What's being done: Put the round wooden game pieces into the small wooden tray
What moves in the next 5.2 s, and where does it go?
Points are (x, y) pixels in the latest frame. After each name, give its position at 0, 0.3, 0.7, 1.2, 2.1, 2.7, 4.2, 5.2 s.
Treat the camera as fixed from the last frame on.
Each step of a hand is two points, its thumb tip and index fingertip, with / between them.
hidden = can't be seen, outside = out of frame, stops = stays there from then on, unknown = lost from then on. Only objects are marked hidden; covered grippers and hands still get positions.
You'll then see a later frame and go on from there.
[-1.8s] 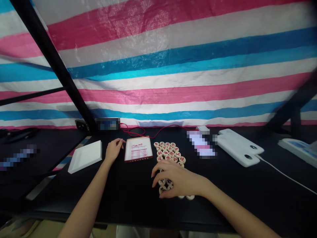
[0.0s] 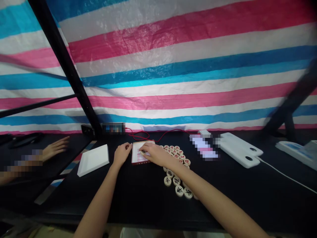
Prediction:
round wooden game piece: (144, 151) (144, 153) (137, 161) stops
round wooden game piece: (167, 180) (167, 180) (167, 180) (167, 180) (167, 180) (163, 180) (142, 160) (143, 160)
right hand: (141, 154)/(138, 151) (142, 156)/(139, 153) (141, 159)/(135, 158) (142, 161)/(135, 158) (169, 187)/(161, 180) (166, 186)/(155, 181) (146, 160)/(141, 158) (171, 188)/(162, 186)

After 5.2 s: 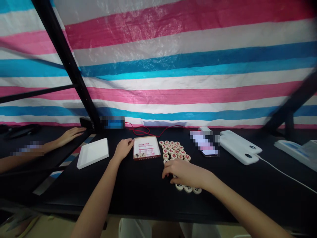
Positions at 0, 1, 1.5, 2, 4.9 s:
round wooden game piece: (179, 186) (180, 184) (177, 188) (153, 147) (152, 155)
right hand: (172, 183)/(164, 180) (182, 191)/(174, 183) (181, 194)/(177, 186) (153, 151)/(154, 146) unknown

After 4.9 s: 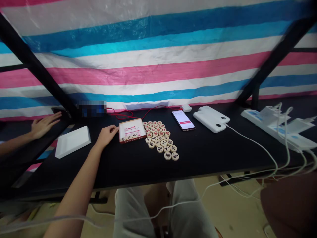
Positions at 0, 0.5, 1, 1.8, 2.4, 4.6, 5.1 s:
smartphone with lit screen: (183, 120) (183, 120) (183, 120) (183, 120) (187, 120) (191, 119) (191, 119)
left hand: (119, 128)/(118, 132) (119, 128)/(118, 132) (121, 128)/(120, 131) (124, 130)/(123, 132) (130, 127)/(128, 130) (136, 126)/(135, 129) (136, 126)/(135, 129)

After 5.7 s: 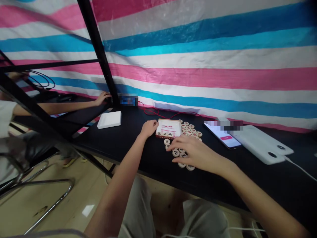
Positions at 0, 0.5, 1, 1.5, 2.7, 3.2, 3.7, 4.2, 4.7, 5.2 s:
round wooden game piece: hidden hidden (170, 146) (168, 137) (177, 134) hidden hidden hidden hidden hidden
right hand: (173, 159)/(169, 151) (167, 149)/(161, 147) (172, 150)/(165, 145) (169, 140)/(165, 136) (175, 132)/(174, 128) (171, 150)/(163, 145) (173, 146)/(168, 144) (170, 142)/(170, 138) (170, 145)/(166, 138) (171, 147)/(171, 141)

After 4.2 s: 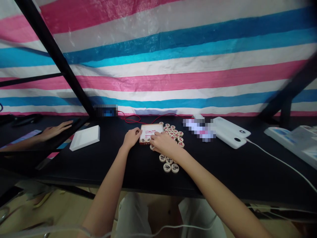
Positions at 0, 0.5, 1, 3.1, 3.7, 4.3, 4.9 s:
small red-edged wooden tray: (152, 134) (152, 134) (152, 134) (161, 132) stops
smartphone with lit screen: (199, 129) (199, 129) (199, 129) (196, 129) (200, 129) (207, 131) (215, 134)
left hand: (142, 131)/(141, 135) (142, 130)/(141, 135) (144, 130)/(143, 135) (151, 125)/(150, 129) stops
right hand: (153, 149)/(152, 145) (153, 151)/(149, 146) (155, 154)/(154, 147) (194, 136)/(198, 118) (195, 136)/(194, 116) unknown

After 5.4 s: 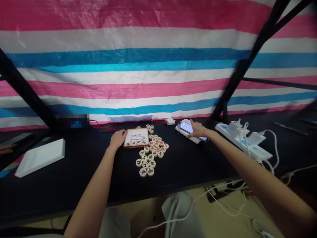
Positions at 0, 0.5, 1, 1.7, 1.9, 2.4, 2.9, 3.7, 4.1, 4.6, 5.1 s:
small red-edged wooden tray: (136, 138) (136, 138) (136, 138) (136, 138) (136, 138) (127, 141) stops
smartphone with lit screen: (192, 130) (189, 130) (192, 130) (197, 125) (197, 125) (200, 126) stops
bunch of round wooden game pieces: (152, 151) (152, 151) (152, 151) (152, 151) (152, 151) (152, 151) (152, 151) (159, 145) (167, 141) (170, 140) (170, 140)
left hand: (128, 131)/(127, 135) (127, 132)/(127, 135) (128, 132)/(127, 136) (128, 132)/(127, 136) (128, 132)/(127, 136) (117, 135)/(117, 138) stops
right hand: (187, 137)/(190, 119) (184, 135)/(189, 120) (186, 135)/(193, 119) (191, 130)/(199, 117) (190, 130)/(195, 116) (144, 130)/(140, 126) (150, 134)/(148, 135) (149, 159)/(141, 151) (163, 150)/(156, 145) (143, 151)/(140, 140) (145, 150)/(141, 143)

